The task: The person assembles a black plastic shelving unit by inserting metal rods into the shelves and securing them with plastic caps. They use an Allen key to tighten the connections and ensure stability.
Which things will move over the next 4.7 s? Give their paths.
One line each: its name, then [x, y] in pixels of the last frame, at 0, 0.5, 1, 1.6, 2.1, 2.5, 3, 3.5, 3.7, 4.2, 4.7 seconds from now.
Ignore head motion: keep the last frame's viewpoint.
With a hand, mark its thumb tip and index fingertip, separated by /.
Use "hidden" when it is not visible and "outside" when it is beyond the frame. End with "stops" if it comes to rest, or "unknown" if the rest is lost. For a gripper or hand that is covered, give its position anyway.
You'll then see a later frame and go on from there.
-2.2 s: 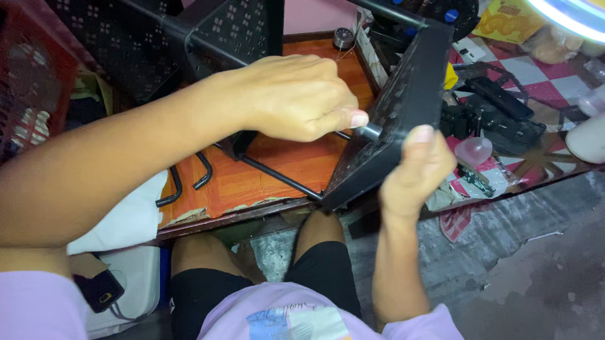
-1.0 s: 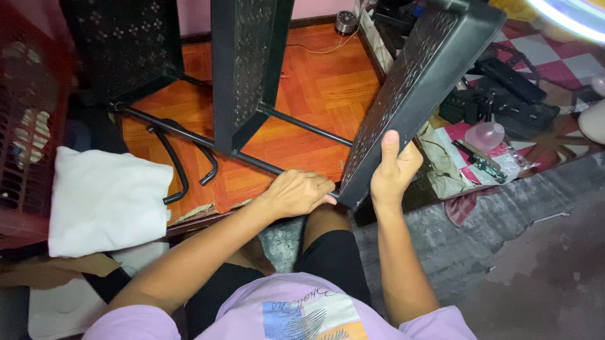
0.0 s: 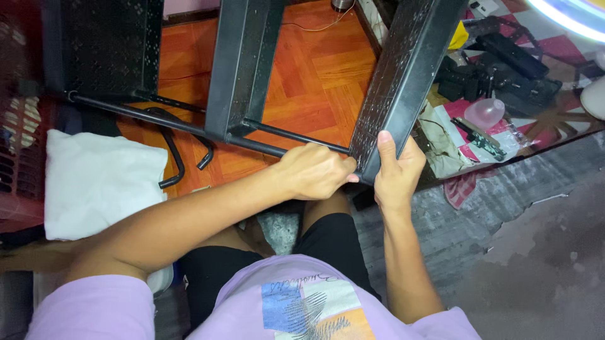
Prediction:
black perforated shelf tray: [406, 80] [400, 83] [408, 84] [405, 84] [403, 86] [399, 86] [390, 79] [423, 75] [417, 76] [416, 82] [421, 81]
straight black metal rod: hidden hidden hidden hidden hidden hidden [324, 44] [332, 54] [322, 66] [319, 73] [327, 71]
left hand: [355, 182]/[338, 172] [353, 173]/[327, 179] [366, 182]/[352, 171] [360, 177]/[341, 177] [359, 174]/[342, 164] [361, 163]/[345, 162] [377, 124]/[359, 112] [363, 167]/[361, 149] [375, 166]/[359, 151] [365, 160]/[350, 152] [368, 161]/[349, 153]
right hand: [386, 133]/[378, 129] [383, 133]/[375, 127] [397, 129]/[386, 127] [390, 128]/[381, 127] [389, 121]/[380, 120] [397, 123]/[384, 117] [352, 149]/[356, 146] [407, 109]/[407, 112] [407, 104]/[405, 110] [406, 104]/[404, 108] [411, 106]/[414, 104]

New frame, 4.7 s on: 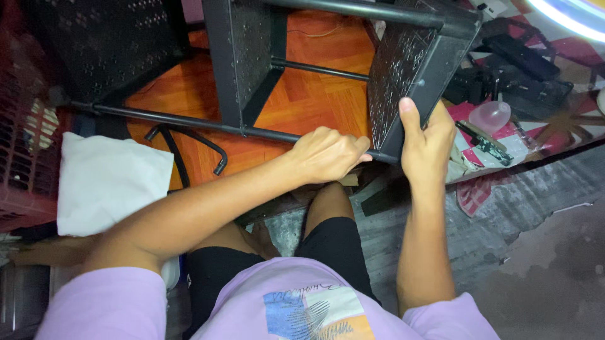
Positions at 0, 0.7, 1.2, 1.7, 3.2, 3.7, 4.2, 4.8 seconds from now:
black plastic shelving unit: [241, 66] [235, 54] [217, 49] [212, 52] [206, 44] [216, 70] [207, 68] [221, 77]
black perforated shelf tray: [418, 76] [412, 64] [402, 64] [394, 61] [417, 50] [405, 90] [404, 75] [403, 77]
straight black metal rod: [325, 70] [320, 66] [309, 89] [295, 97] hidden [295, 159] [298, 152] [296, 151]
straight black metal rod: hidden hidden outside [316, 17] hidden [320, 98] [326, 101] [316, 108]
left hand: [368, 158]/[349, 150] [367, 153]/[352, 143] [355, 158]/[336, 146] [353, 138]/[331, 126] [358, 96]/[355, 54] [290, 26]/[281, 15] [317, 49]/[304, 34] [351, 164]/[329, 161]
right hand: [409, 101]/[412, 99] [400, 146]/[392, 137] [393, 135]/[379, 135] [383, 116]/[388, 131] [429, 44]/[418, 50] [476, 81]/[437, 54] [375, 118]/[375, 111] [393, 90]/[387, 91]

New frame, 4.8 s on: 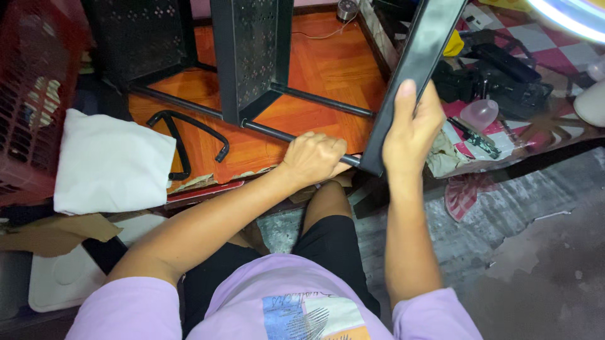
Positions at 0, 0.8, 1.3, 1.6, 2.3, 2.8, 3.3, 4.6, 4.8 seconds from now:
black plastic shelving unit: [236, 61] [229, 66] [229, 54] [224, 45] [157, 65] [204, 52] [205, 33] [170, 7] [202, 16]
black perforated shelf tray: [414, 76] [418, 82] [434, 63] [469, 58] [275, 100] [348, 101] [453, 104] [354, 85] [344, 93]
straight black metal rod: [301, 143] [302, 135] [311, 143] [312, 141] [354, 152] [296, 141] [311, 124] [305, 111] [310, 129]
straight black metal rod: [326, 101] [322, 95] [328, 99] [324, 97] [354, 94] [350, 72] [346, 48] [327, 30] [337, 60]
left hand: [354, 160]/[332, 155] [333, 158]/[322, 152] [354, 164]/[337, 151] [353, 164]/[335, 152] [317, 162]/[315, 137] [288, 119]/[241, 85] [208, 43]/[171, 13] [187, 4]/outside [218, 25]/outside
right hand: [404, 86]/[397, 88] [402, 119]/[405, 116] [402, 128]/[403, 126] [413, 140]/[416, 133] [288, 217]/[306, 220] [319, 218]/[329, 214] [390, 188]/[399, 187] [327, 125]/[333, 123] [319, 128]/[329, 130]

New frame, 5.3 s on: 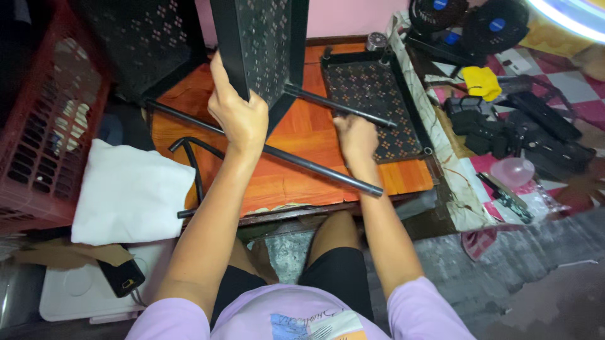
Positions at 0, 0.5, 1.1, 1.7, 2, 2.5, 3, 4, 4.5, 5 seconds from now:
black plastic shelving unit: [227, 61] [223, 81] [226, 80] [222, 81] [229, 82] [218, 86] [213, 82] [211, 78] [231, 93] [226, 106]
straight black metal rod: [323, 171] [326, 188] [318, 194] [324, 191] [334, 186] [345, 171] [386, 148] [352, 126] stops
straight black metal rod: [342, 108] [347, 124] [337, 140] [349, 146] [354, 145] [346, 136] [311, 128] [350, 159] [362, 194] [362, 184]
straight black metal rod: hidden hidden hidden hidden hidden hidden hidden [366, 16] [373, 84] [376, 79]
left hand: [242, 83]/[219, 45] [236, 85]/[207, 52] [255, 96]/[232, 63] [285, 135]/[253, 88] [286, 174]/[248, 162] [286, 164]/[247, 161] [285, 159]/[246, 157] [279, 151]/[239, 148] [293, 129]/[253, 128] [304, 127]/[260, 124]
right hand: [339, 122]/[346, 126] [394, 170]/[390, 167] [314, 196]/[310, 210] [299, 180]/[320, 197] [311, 180]/[332, 194] [323, 170]/[336, 185] [368, 154]/[381, 144] [303, 154]/[305, 152] [296, 191]/[305, 178] [236, 215]/[248, 186]

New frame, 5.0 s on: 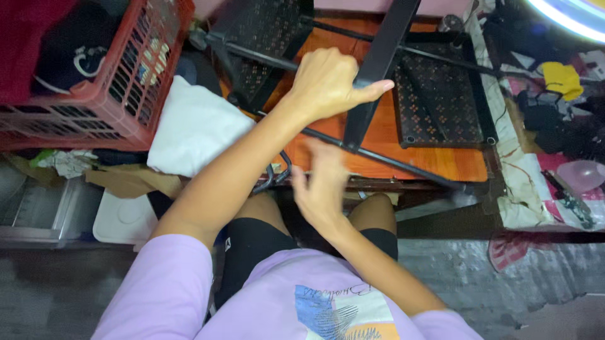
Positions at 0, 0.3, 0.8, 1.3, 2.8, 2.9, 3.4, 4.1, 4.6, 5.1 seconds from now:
black plastic shelving unit: [312, 57] [312, 64] [320, 57] [333, 49] [308, 47] [310, 42] [315, 38] [325, 23] [314, 7] [316, 15]
pair of bent black handles: [274, 175] [261, 179] [322, 169] [451, 117] [445, 91] stops
straight black metal rod: [411, 168] [411, 166] [415, 168] [407, 167] [437, 155] [441, 153] [451, 144] [465, 133] [454, 127] [451, 123]
straight black metal rod: [452, 60] [449, 61] [455, 62] [454, 59] [435, 74] [441, 71] [439, 73] [449, 60] [441, 61] [432, 61]
left hand: [387, 89]/[338, 82] [366, 105]/[336, 85] [355, 96]/[328, 86] [345, 92]/[315, 54] [339, 128]/[321, 121] [342, 126]/[322, 119] [347, 119]/[326, 114] [360, 114]/[336, 107] [361, 102]/[330, 92] [352, 110]/[328, 104]
right hand: [297, 168]/[314, 141] [261, 160]/[274, 139] [341, 188]/[336, 168] [455, 128]/[454, 126] [374, 141]/[393, 143] [374, 138]/[394, 138] [389, 129]/[401, 138] [411, 129]/[433, 125] [413, 124]/[426, 115] [413, 125]/[437, 122]

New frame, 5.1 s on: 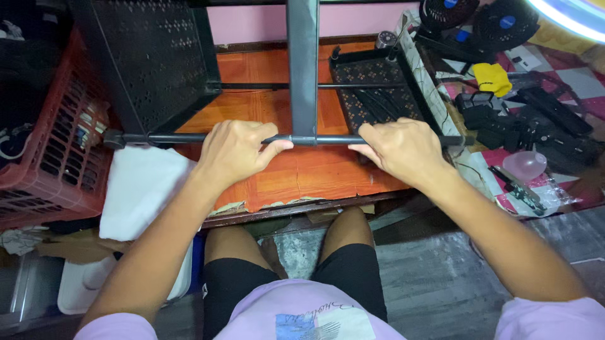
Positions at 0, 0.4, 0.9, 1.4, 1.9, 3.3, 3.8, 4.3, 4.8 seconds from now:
black plastic shelving unit: [232, 71] [227, 71] [224, 72] [225, 72] [214, 66] [232, 77] [229, 74] [230, 78] [218, 74]
straight black metal rod: [361, 86] [362, 85] [361, 79] [359, 73] [347, 80] [373, 152] [359, 166] [357, 167] [390, 131]
left hand: [291, 148]/[268, 144] [290, 153]/[269, 147] [291, 148]/[269, 144] [288, 148]/[268, 143] [276, 139]/[253, 135] [152, 13]/outside [294, 153]/[271, 152] [299, 158]/[276, 154] [286, 148]/[265, 148]
right hand: [354, 150]/[376, 143] [370, 150]/[374, 161] [386, 146]/[390, 131] [394, 144]/[396, 132] [405, 149]/[404, 154] [303, 159]/[316, 154] [293, 163]/[306, 160] [305, 155]/[321, 172] [375, 131]/[369, 112]

